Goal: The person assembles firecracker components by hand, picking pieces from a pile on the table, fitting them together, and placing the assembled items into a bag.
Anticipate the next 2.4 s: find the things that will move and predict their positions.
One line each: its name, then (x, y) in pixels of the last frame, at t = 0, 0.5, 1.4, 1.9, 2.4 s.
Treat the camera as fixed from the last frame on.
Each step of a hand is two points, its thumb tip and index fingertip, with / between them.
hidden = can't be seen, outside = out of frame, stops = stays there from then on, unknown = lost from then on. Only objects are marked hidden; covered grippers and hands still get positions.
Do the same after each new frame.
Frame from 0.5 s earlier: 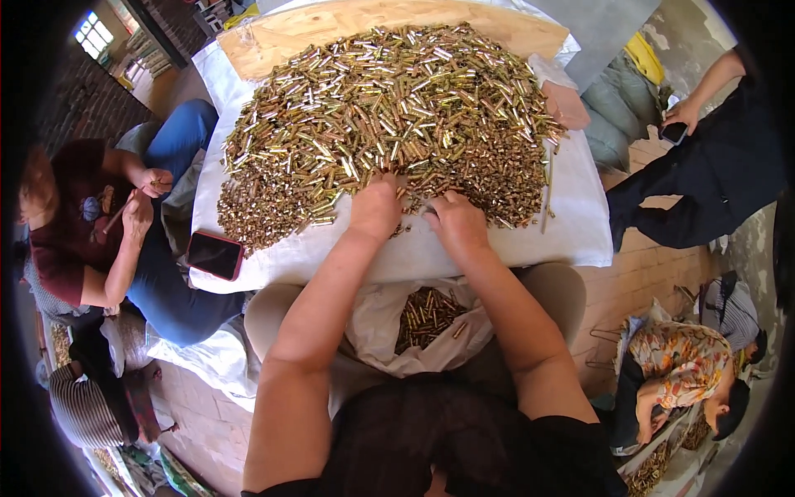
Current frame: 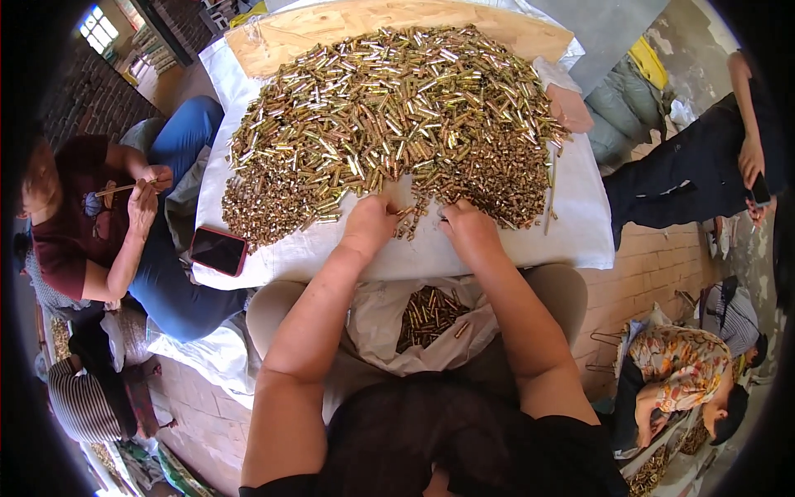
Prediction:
brass-colored metal tube: (404, 212) (425, 211) (441, 212) (441, 218) hidden
left hand: (391, 216)/(390, 210) (425, 218)/(420, 214) (440, 221)/(443, 216) (439, 225)/(442, 222) (437, 237)/(437, 236)
right hand: (440, 224)/(448, 216) (444, 201)/(441, 202) (453, 197)/(451, 207) (445, 209)/(457, 219) (440, 225)/(453, 232)

